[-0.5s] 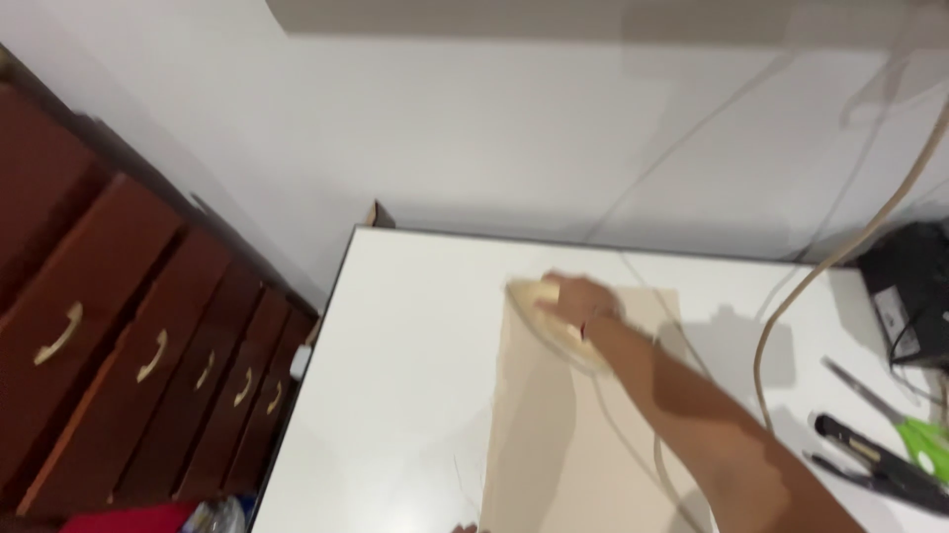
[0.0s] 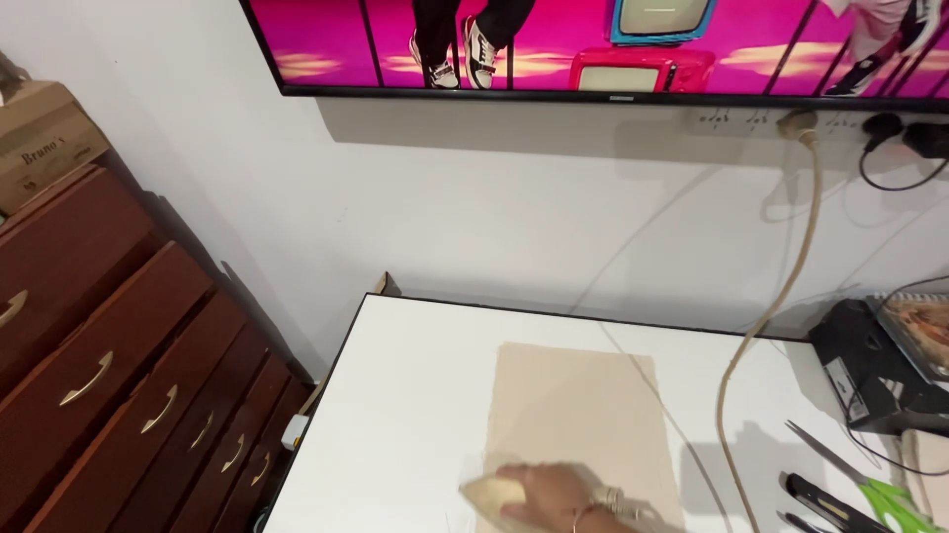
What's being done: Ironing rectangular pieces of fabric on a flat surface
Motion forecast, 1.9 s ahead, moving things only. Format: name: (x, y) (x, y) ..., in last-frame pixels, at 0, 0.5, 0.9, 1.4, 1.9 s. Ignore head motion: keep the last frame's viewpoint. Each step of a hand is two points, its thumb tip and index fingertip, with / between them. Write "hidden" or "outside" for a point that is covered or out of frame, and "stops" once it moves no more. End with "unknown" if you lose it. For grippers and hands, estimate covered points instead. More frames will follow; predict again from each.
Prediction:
cream clothes iron: (522, 502) outside outside (629, 482) outside
right hand: (506, 512)/(499, 474) outside outside/(632, 522) (612, 441)/(633, 424) outside

